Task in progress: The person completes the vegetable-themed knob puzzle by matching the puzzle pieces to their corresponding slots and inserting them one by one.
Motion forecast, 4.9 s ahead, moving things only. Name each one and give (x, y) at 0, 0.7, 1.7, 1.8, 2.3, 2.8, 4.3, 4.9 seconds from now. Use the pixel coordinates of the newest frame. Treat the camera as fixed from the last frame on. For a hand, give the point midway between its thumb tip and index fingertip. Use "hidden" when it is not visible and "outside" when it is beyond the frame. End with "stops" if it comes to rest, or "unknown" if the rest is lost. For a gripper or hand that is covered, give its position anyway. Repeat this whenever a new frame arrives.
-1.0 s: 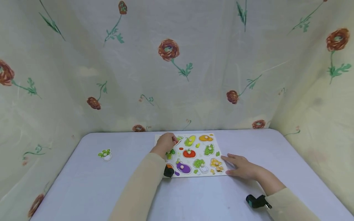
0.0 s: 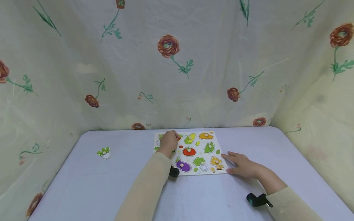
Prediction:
left hand: (184, 137) (184, 137) (172, 134) (169, 135) (146, 139) (124, 143) (117, 150) (120, 150)

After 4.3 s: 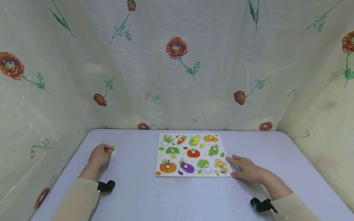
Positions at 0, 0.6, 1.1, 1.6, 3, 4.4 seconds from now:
white radish puzzle piece with green leaves: (111, 150) (114, 152) (124, 149) (138, 145) (167, 140) (167, 141)
left hand: (122, 149) (125, 148) (134, 146) (148, 141) (174, 139) (175, 139)

